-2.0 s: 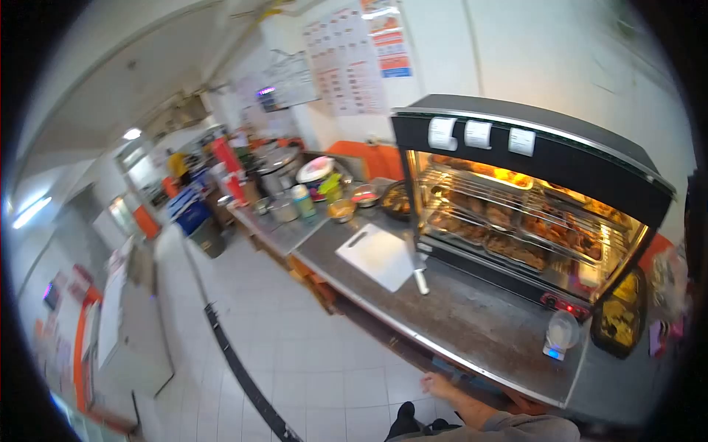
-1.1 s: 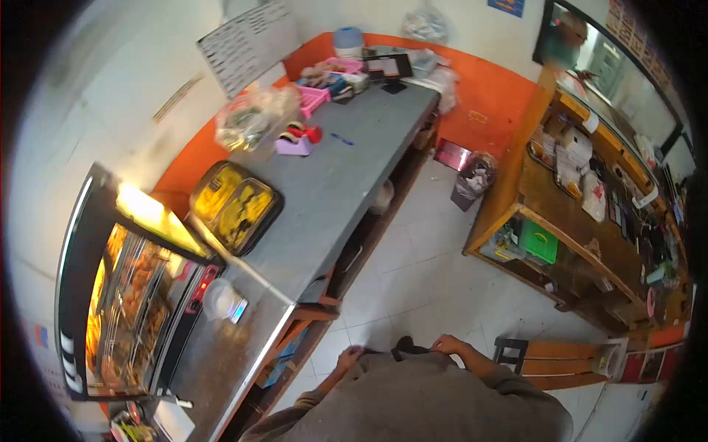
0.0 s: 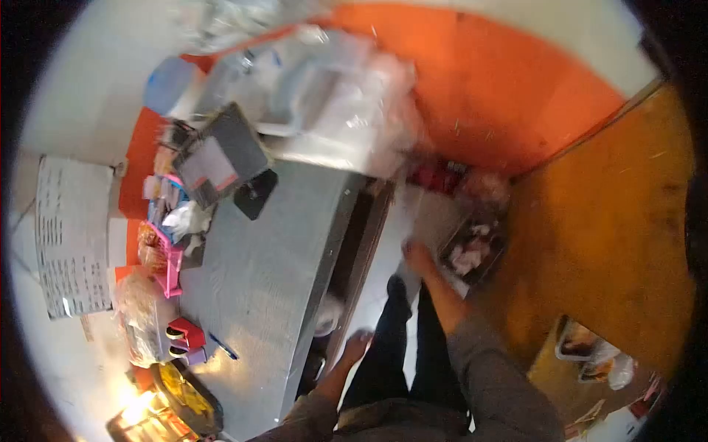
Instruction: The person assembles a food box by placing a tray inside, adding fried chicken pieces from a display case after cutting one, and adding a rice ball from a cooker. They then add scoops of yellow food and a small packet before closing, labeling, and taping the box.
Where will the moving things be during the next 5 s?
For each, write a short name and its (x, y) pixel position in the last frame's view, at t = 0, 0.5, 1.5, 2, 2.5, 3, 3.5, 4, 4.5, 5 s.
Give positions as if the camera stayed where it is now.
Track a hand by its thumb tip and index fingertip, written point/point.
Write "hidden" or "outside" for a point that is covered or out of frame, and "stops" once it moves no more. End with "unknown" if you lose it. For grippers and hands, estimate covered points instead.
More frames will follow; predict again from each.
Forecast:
orange and blue cardboard food box: hidden hidden (421, 187) (412, 282) outside outside outside outside outside outside
black compartment tray: hidden hidden hidden (347, 390) outside outside outside outside stops
left hand: (369, 332)/(367, 333) (340, 215)/(335, 205) (332, 223)/(322, 228) (318, 397)/(323, 395) outside outside outside outside outside outside
right hand: (403, 246)/(407, 245) (372, 179)/(375, 176) (417, 212)/(419, 213) (455, 299)/(466, 277) outside outside outside outside outside outside

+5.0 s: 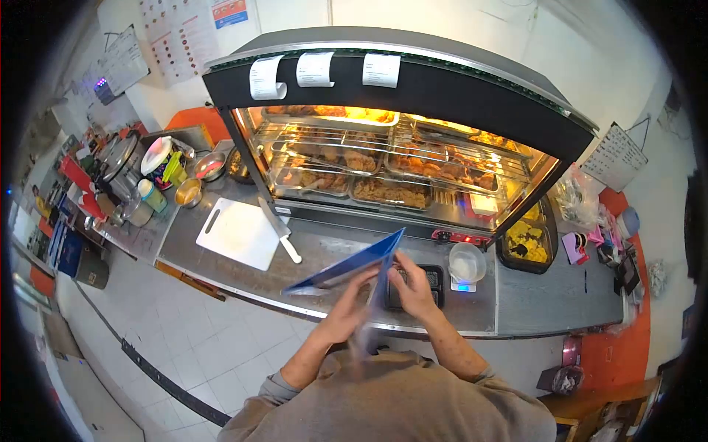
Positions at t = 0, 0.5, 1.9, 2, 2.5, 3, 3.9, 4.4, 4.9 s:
orange and blue cardboard food box: (360, 276) (381, 299) (397, 283) (402, 279) (410, 287) (403, 288) (390, 245) (326, 258) (319, 273)
left hand: (368, 295)/(371, 273) (392, 299)/(383, 275) (338, 255)/(343, 255) (339, 253)/(346, 257) (360, 265)/(359, 251) (335, 230)/(341, 219) (312, 247)/(325, 246) (314, 291)/(306, 288) (296, 260)/(291, 258)
right hand: (392, 270)/(392, 254) (421, 292)/(401, 273) (457, 266)/(455, 254) (460, 260)/(461, 246) (456, 250)/(458, 239) (465, 236)/(461, 232) (444, 248)/(438, 248) (369, 292)/(376, 282) (409, 288)/(413, 284)

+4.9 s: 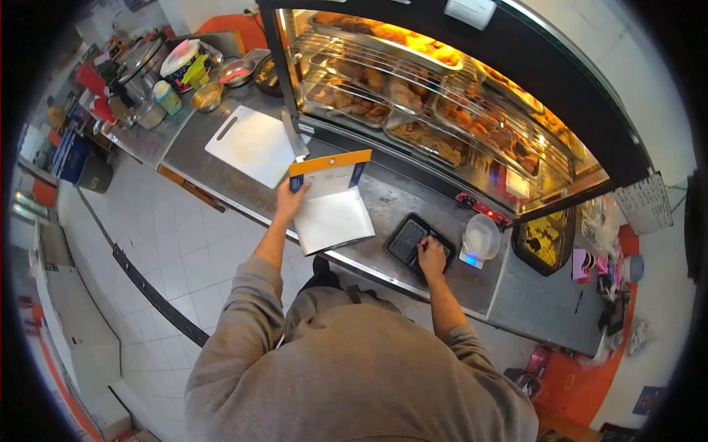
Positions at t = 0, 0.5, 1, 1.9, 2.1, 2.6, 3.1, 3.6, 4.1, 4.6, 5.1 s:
orange and blue cardboard food box: (331, 203) (337, 178) (341, 185) (370, 204) (371, 202) (369, 200) (377, 205) stops
black compartment tray: (419, 246) (321, 184) (330, 187) (366, 217) (367, 217) (368, 218) (375, 225) stops
left hand: (310, 184)/(304, 181) (307, 190)/(296, 174) (304, 202)/(299, 183) (334, 242)/(326, 213) (336, 250)/(332, 235) (359, 266)/(363, 253) (351, 256)/(349, 249) (382, 261)/(379, 247) (461, 240)/(453, 239) (401, 246)/(396, 242) (229, 279)/(225, 280)
right hand: (420, 244)/(425, 242) (330, 198)/(329, 194) (338, 196)/(337, 190) (362, 213)/(362, 209) (362, 211)/(361, 208) (363, 213)/(363, 208) (368, 220)/(372, 214) (487, 252)/(481, 259) (490, 260)/(484, 266) (408, 246)/(416, 240) (257, 263)/(268, 263)

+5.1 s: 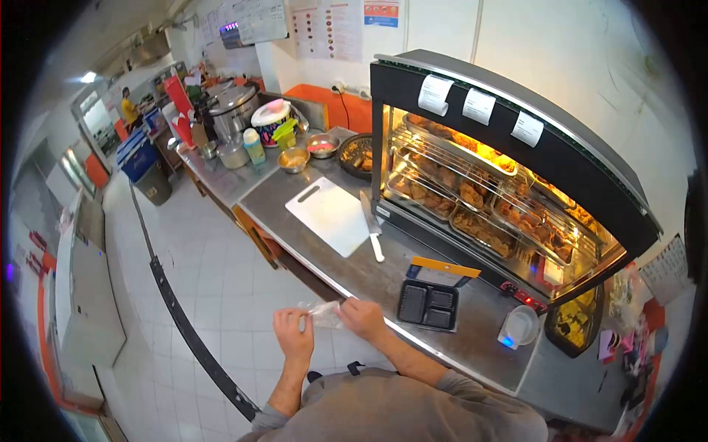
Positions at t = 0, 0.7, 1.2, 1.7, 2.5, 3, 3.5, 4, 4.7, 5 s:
sliding glass display door: (434, 171) (434, 171) (434, 171) (434, 171) (484, 208) (500, 213) (516, 219) (533, 226) stops
left hand: (312, 317)/(309, 316) (278, 306)/(276, 304) (305, 260)/(304, 259) (342, 219)/(345, 216) (421, 193)/(424, 172) (302, 237)/(305, 231) (273, 272)/(275, 268) (279, 260)/(280, 256) (293, 254)/(294, 251) (299, 245)/(301, 242)
right hand: (340, 310)/(350, 312) (285, 265)/(276, 263) (301, 225)/(297, 223) (330, 229)/(336, 217) (426, 178)/(428, 177) (476, 156)/(487, 159) (471, 153)/(480, 154) (476, 124)/(486, 127) (488, 123)/(495, 126) (492, 124)/(498, 127)

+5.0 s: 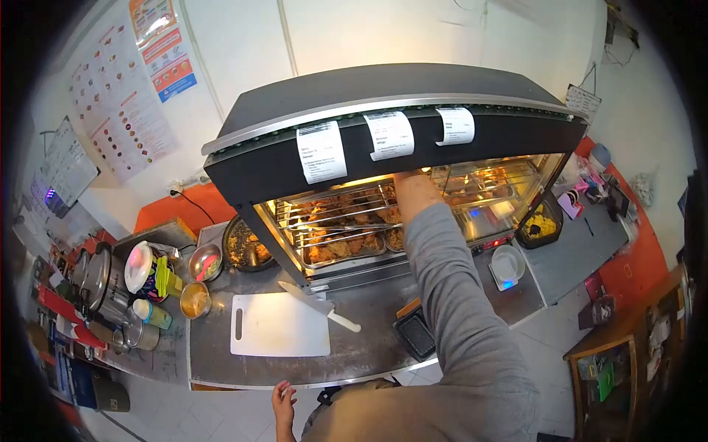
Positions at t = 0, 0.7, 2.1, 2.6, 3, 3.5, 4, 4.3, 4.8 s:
white cutting board: (280, 324) (280, 324) (277, 325) (277, 328) (283, 340) (287, 335) stops
white-handled knife: (321, 307) (321, 307) (321, 307) (321, 307) (321, 307) (321, 307) (313, 306) (305, 318) (282, 347)
breaded fried chicken piece: hidden (373, 180) (297, 334) (303, 334) (311, 338) (280, 329) (292, 342) stops
left hand: (290, 388)/(286, 382) (301, 377)/(298, 370) (239, 346)/(226, 339) (238, 341)/(230, 333) (247, 359)/(238, 350) (242, 362)/(230, 354) (242, 392)/(232, 389) (231, 353)/(224, 348) (277, 321)/(277, 314)
right hand: (374, 131)/(379, 127) (369, 136)/(373, 133) (298, 327)/(299, 326) (300, 330)/(302, 327) (308, 332)/(305, 332) (279, 330)/(280, 328) (333, 322)/(330, 312) (311, 327)/(315, 324) (300, 366)/(301, 361)

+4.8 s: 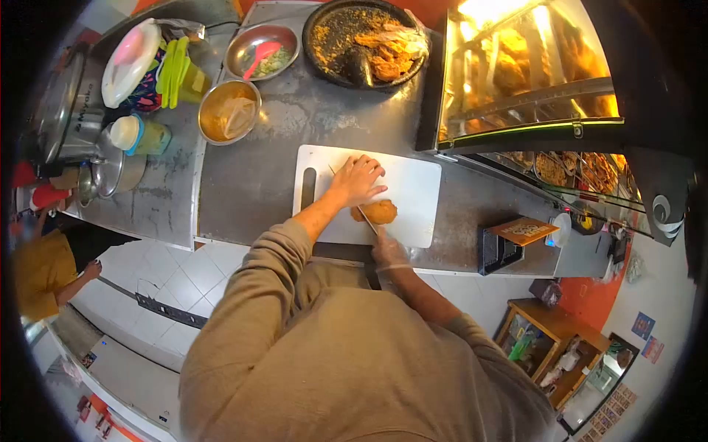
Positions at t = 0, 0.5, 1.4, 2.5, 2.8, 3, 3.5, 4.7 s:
white-handled knife: (363, 212) (371, 205) (386, 191) (415, 172) stops
breaded fried chicken piece: (375, 211) (375, 211) (375, 211) (341, 196) (442, 247) (525, 262) (530, 239) (530, 284)
left hand: (384, 184)/(382, 172) (390, 170)/(385, 166) (408, 153)/(395, 158) (261, 207)/(268, 213) (269, 220)/(275, 227) (313, 231)/(317, 238) (399, 275)/(395, 280) (264, 306)/(267, 297)
right hand: (380, 244)/(381, 236) (381, 235)/(381, 232) (397, 217)/(400, 216) (336, 203)/(337, 193) (443, 239)/(446, 234) (520, 254)/(525, 253) (518, 240)/(526, 230) (305, 291)/(303, 280)

